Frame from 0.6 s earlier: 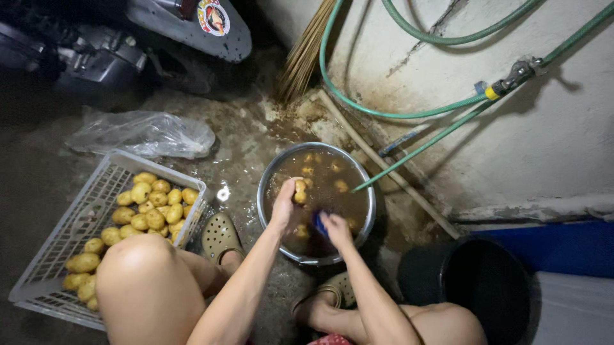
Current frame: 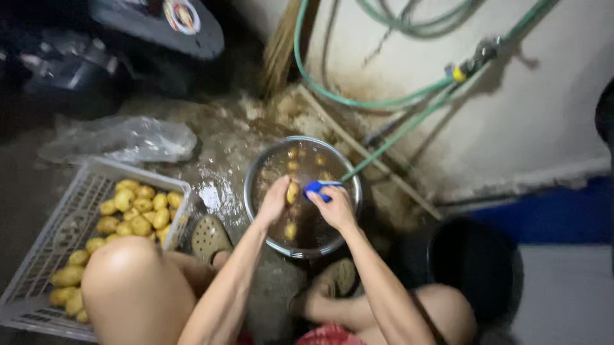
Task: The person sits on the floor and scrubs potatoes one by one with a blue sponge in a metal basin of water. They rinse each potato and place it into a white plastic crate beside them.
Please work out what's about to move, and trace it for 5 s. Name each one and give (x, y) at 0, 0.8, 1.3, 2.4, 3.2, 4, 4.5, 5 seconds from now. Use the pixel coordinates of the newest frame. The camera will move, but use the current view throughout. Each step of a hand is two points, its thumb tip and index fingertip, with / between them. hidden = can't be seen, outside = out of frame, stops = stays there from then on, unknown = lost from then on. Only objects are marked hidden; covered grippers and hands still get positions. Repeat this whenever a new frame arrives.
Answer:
blue scrub brush: (318, 191) (329, 217) (309, 187) (295, 192) (331, 208) (304, 192) (316, 218) (312, 183)
yellow potato: (293, 193) (297, 195) (283, 184) (286, 186) (291, 187) (285, 185) (282, 184) (293, 182)
left hand: (290, 177)/(300, 180) (290, 178)/(300, 186) (283, 174)/(291, 172) (275, 176)/(290, 175) (279, 172)/(294, 177) (290, 174)/(299, 187) (266, 169)/(287, 174) (284, 171)/(297, 175)
right hand: (307, 197)/(314, 197) (308, 222)/(318, 213) (323, 187)/(314, 192) (304, 194)/(306, 200) (310, 211)/(321, 213) (308, 199)/(316, 199) (302, 216)/(311, 216) (311, 193)/(311, 191)

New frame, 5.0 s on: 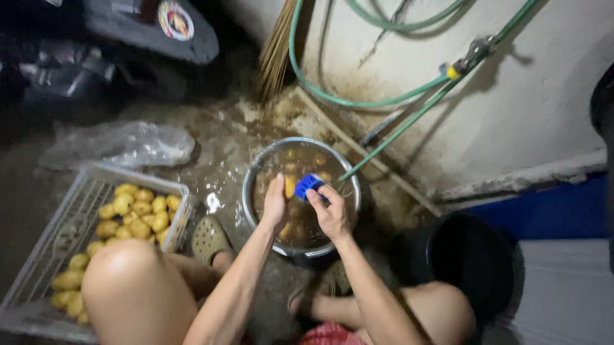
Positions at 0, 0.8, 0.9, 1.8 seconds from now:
blue scrub brush: (308, 187) (299, 191) (299, 191) (376, 164)
left hand: (280, 175)/(294, 179) (273, 175)/(287, 180) (283, 175)/(293, 180) (217, 111)/(220, 129)
right hand: (308, 197)/(307, 195) (303, 193)/(303, 198) (300, 199)/(304, 197) (373, 164)/(386, 171)

